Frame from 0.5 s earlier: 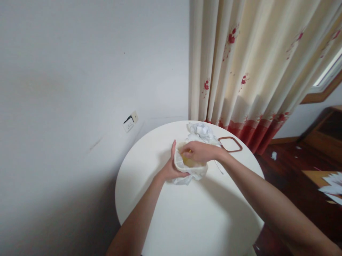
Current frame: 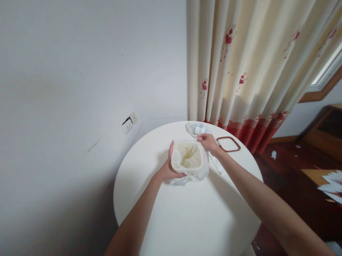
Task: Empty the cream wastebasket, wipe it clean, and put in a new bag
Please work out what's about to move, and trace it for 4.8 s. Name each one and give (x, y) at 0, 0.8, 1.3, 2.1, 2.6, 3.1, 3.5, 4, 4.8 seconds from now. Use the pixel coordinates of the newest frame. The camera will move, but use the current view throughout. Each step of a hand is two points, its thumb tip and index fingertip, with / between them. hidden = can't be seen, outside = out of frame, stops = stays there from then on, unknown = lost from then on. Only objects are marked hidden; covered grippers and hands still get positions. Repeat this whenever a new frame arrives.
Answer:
brown wastebasket rim ring: (228, 144) (228, 144) (228, 144) (228, 144) (228, 144) (229, 145) (229, 139) (207, 136) (194, 140)
left hand: (187, 176)/(171, 142) (186, 177)/(171, 143) (185, 177)/(171, 142) (186, 169)/(168, 142) (168, 160)/(170, 145) (160, 148)/(165, 143) (159, 147)/(164, 143) (158, 147)/(164, 144) (178, 146)/(180, 146)
right hand: (197, 140)/(196, 140) (183, 164)/(181, 164) (180, 167)/(180, 167) (192, 165)/(194, 142) (212, 150)/(207, 147) (232, 153)/(228, 152) (230, 145)/(228, 146) (210, 148)/(205, 149) (184, 152)/(182, 151)

